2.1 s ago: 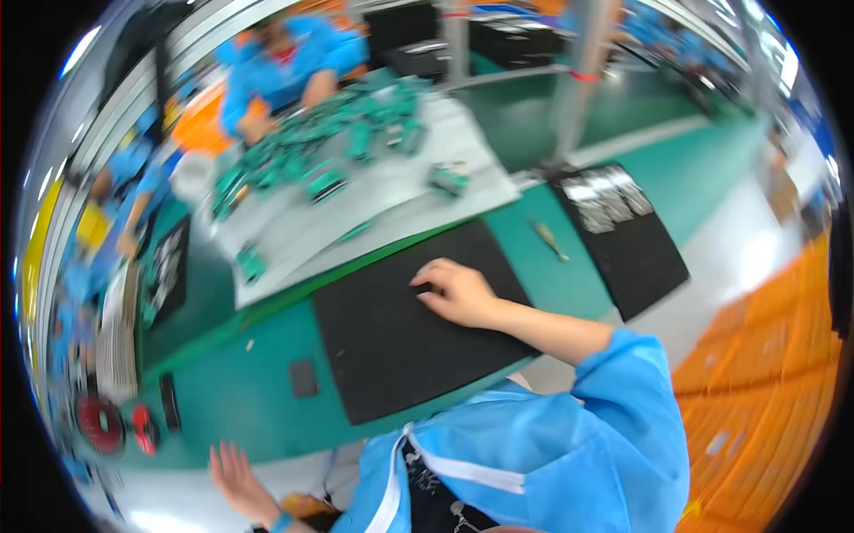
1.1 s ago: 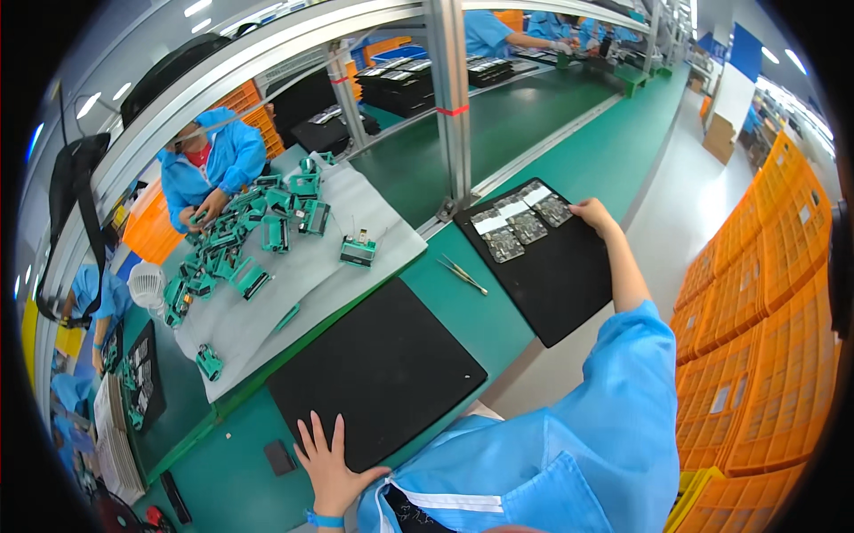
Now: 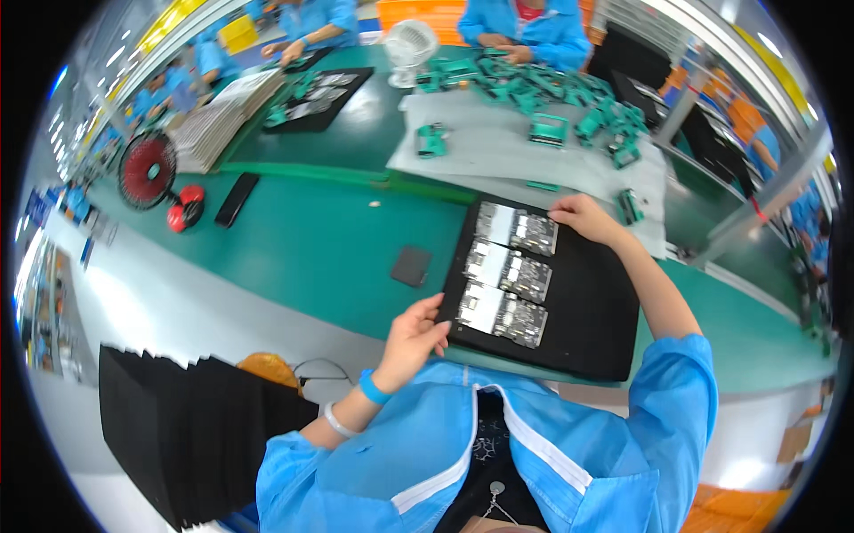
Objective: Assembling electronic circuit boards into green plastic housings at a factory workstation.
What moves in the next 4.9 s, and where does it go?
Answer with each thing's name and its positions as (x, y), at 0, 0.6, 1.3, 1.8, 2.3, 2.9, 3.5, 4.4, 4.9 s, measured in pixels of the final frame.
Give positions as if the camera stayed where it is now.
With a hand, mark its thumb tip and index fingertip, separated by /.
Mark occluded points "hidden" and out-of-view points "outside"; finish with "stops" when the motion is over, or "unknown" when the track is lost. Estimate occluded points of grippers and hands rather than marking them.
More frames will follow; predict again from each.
circuit board: (502, 316) (521, 328) (522, 255) stops
circuit board: (508, 272) (537, 293) (568, 267) stops
circuit board: (516, 229) (531, 246) (607, 274) stops
metal tweezers: (672, 294) (672, 294) (664, 274) (625, 255) hidden hidden hidden hidden hidden
left hand: (446, 323)/(444, 291) (496, 346)/(523, 289) (573, 309)/(592, 263) (586, 306)/(602, 261) (597, 305)/(610, 259) (598, 302)/(610, 257) (599, 307)/(612, 261) (556, 314)/(564, 264) (555, 307)/(564, 258)
right hand: (556, 218)/(554, 216) (545, 261)/(555, 225) (671, 273)/(683, 268) (641, 274)/(644, 255) (617, 271)/(618, 251) (617, 269)/(617, 249) (615, 275)/(618, 254) (580, 281)/(583, 260) (570, 272)/(572, 251)

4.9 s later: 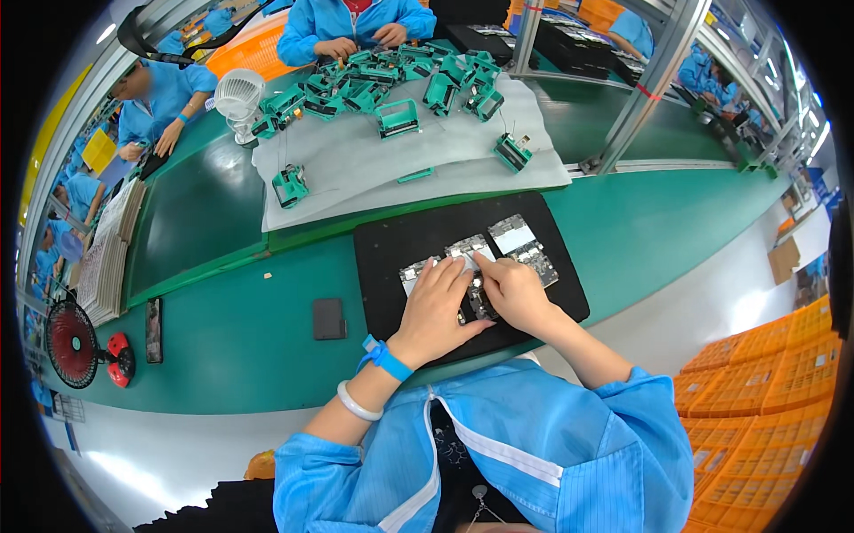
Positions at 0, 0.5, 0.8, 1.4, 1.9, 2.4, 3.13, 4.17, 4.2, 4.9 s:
green plastic housing: (512, 152) (512, 152) (512, 152) (512, 152) (512, 152) (502, 149) (468, 212) (491, 65) (503, 55) (524, 57)
left hand: (486, 324)/(470, 270) (455, 348)/(433, 288) (455, 346)/(430, 296) (444, 349)/(419, 299) (449, 367)/(424, 316) (445, 348)/(425, 298) (472, 251)/(459, 237) (348, 309)/(322, 288) (348, 310)/(321, 288) (337, 314)/(326, 299)
right hand: (485, 278)/(477, 255) (475, 296)/(462, 271) (445, 305)/(436, 279) (436, 305)/(426, 280) (596, 227)/(601, 220) (509, 163)/(516, 148) (484, 223)/(483, 225) (486, 94)/(486, 80) (497, 79)/(497, 65) (526, 72)/(524, 63)

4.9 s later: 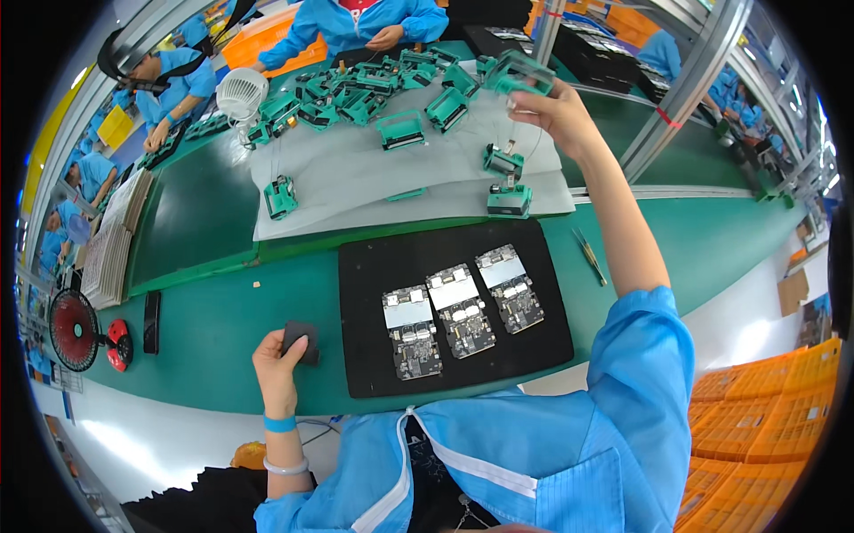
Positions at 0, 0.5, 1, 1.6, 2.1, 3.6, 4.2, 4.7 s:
small dark gray block: (302, 342) (368, 356) (380, 352) (394, 347) (400, 338) (495, 332) (461, 312) (481, 362)
green plastic housing: (519, 76) (543, 131) (381, 295) (380, 297) (383, 300) (374, 283) stops
green plastic housing: (508, 200) (508, 200) (508, 200) (508, 200) (508, 200) (501, 234) (502, 268) (486, 208)
green plastic housing: (503, 161) (503, 161) (503, 161) (503, 161) (503, 161) (503, 161) (484, 223) (467, 273)
left hand: (305, 341)/(297, 324) (367, 365)/(367, 353) (390, 395)/(388, 378) (378, 368)/(380, 348) (388, 354)/(388, 338) (491, 340)/(479, 328) (454, 320)/(465, 294) (476, 368)/(461, 361)
right hand: (520, 94)/(521, 82) (533, 165)/(531, 142) (384, 307)/(391, 287) (380, 311)/(385, 291) (383, 312)/(387, 293) (504, 258)/(521, 259) (514, 319)/(478, 257) (497, 225)/(494, 205)

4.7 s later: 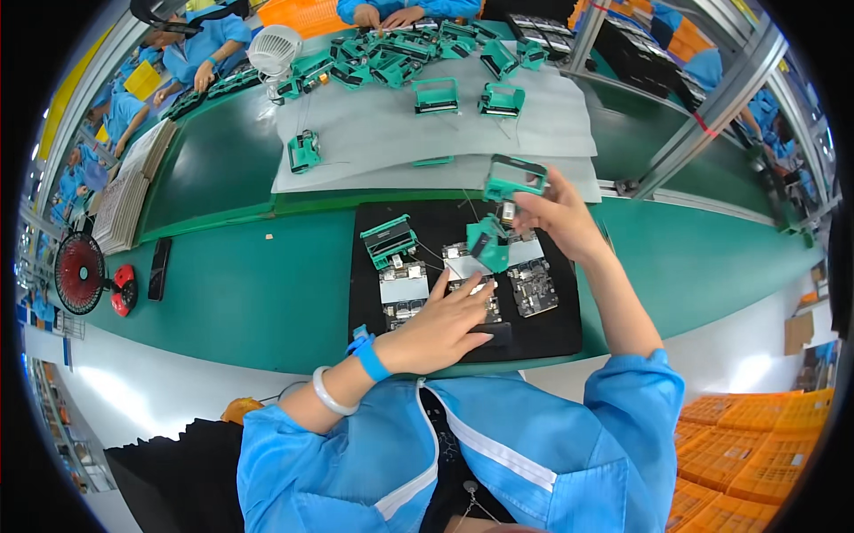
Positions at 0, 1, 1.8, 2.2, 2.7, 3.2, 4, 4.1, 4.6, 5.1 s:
small dark gray block: (491, 334) (477, 338) (482, 335) (484, 282) (488, 276) (487, 272) (490, 278) (492, 280) (503, 259) (582, 218)
green plastic housing: (515, 179) (470, 215) (462, 230) (464, 234) (466, 235) (462, 234) (465, 235) (465, 236) (480, 223) (480, 223)
green plastic housing: (487, 244) (551, 162) (551, 162) (551, 162) (551, 162) (551, 162) (551, 162) (551, 162) (557, 162) (598, 217)
left hand: (485, 339)/(470, 329) (468, 342)/(459, 330) (476, 344)/(463, 331) (462, 298)/(477, 274) (467, 290)/(477, 272) (469, 280)/(475, 266) (469, 288)/(477, 277) (468, 292)/(476, 282) (496, 267)/(488, 253) (572, 206)/(587, 200)
right hand: (526, 193)/(525, 174) (474, 237)/(479, 213) (468, 247)/(473, 229) (471, 248)/(475, 229) (473, 253)/(476, 227) (474, 246)/(478, 227) (475, 250)/(477, 227) (474, 252)/(477, 228) (554, 177)/(569, 165) (647, 221)/(613, 194)

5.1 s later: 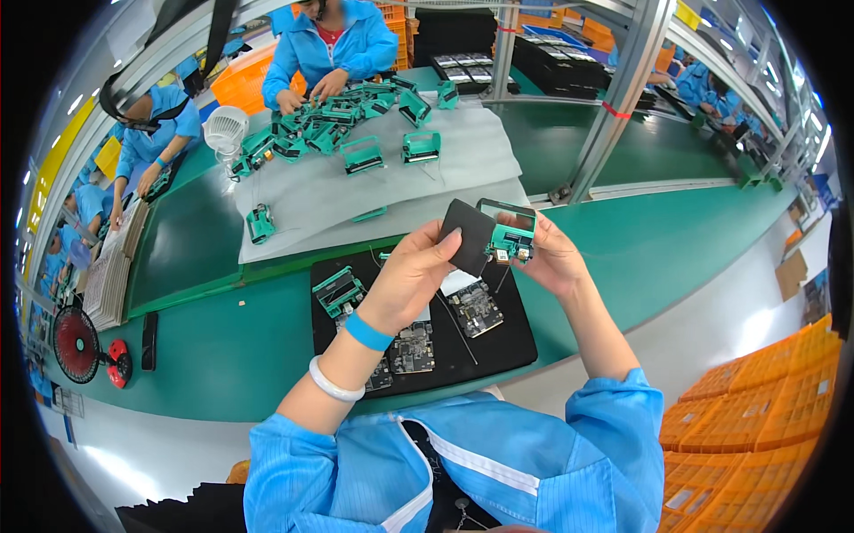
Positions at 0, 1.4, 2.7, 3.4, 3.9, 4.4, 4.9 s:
small dark gray block: (467, 237) (480, 356) (478, 297) (479, 294) (421, 276) (410, 270) (345, 296)
green plastic housing: (409, 263) (409, 263) (409, 263) (409, 263) (423, 252) (408, 264) (394, 274)
green plastic housing: (507, 232) (459, 254) (457, 260) (457, 257) (464, 242) (451, 254) (451, 265)
left hand: (450, 230)/(472, 220) (478, 340)/(469, 335) (469, 289)/(474, 278) (471, 291)/(474, 281) (415, 278)/(415, 263) (396, 272)/(396, 248) (323, 300)/(326, 270)
right hand: (539, 222)/(508, 207) (467, 262)/(469, 246) (470, 262)/(477, 249) (470, 261)/(475, 246) (475, 250)/(475, 220) (457, 256)/(453, 236) (514, 269)/(515, 256)

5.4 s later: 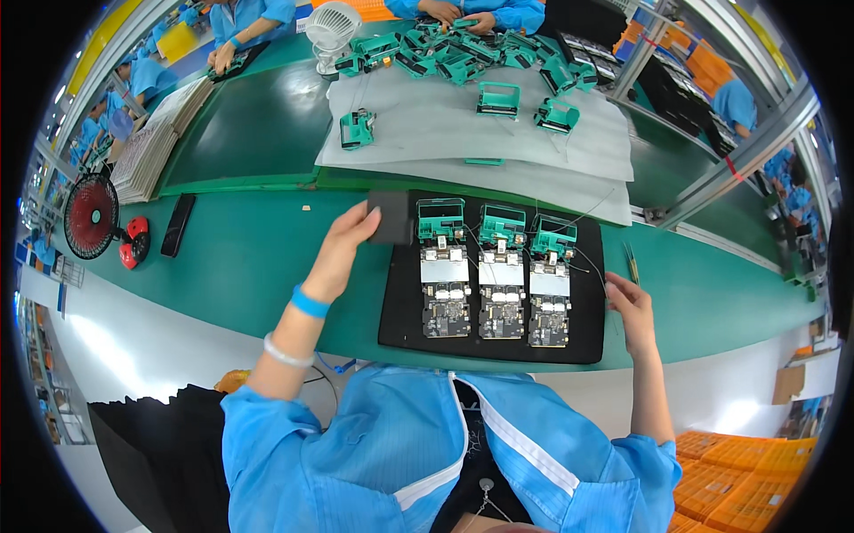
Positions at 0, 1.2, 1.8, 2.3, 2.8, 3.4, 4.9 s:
black foam tray: (494, 282) (329, 270) (212, 163) (238, 94) (245, 93) (249, 85) (249, 85)
circuit board: (444, 290) (262, 306) (198, 184) (236, 104) hidden hidden outside
circuit board: (500, 293) (307, 294) (213, 159) (244, 86) hidden hidden outside
circuit board: (548, 302) (365, 283) (230, 136) (253, 68) hidden hidden outside
small dark gray block: (388, 217) hidden (366, 267) stops
green plastic housing: (440, 221) (238, 239) (172, 193) (209, 106) hidden hidden outside
green plastic housing: (502, 227) (289, 222) (187, 165) (217, 90) hidden hidden outside
green plastic housing: (552, 237) (345, 207) (203, 140) (224, 74) hidden hidden outside
left hand: (380, 212)/(396, 203) (214, 299)/(217, 272) (168, 210)/(166, 217) (245, 117)/(221, 116) (244, 132)/(220, 131) (257, 178)/(251, 158) (606, 275)/(619, 237)
right hand: (608, 287)/(608, 274) (407, 256)/(402, 202) (357, 230)/(342, 177) (523, 274)/(540, 233) (569, 256)/(583, 224) (586, 269)/(599, 240) (733, 277)/(743, 275)

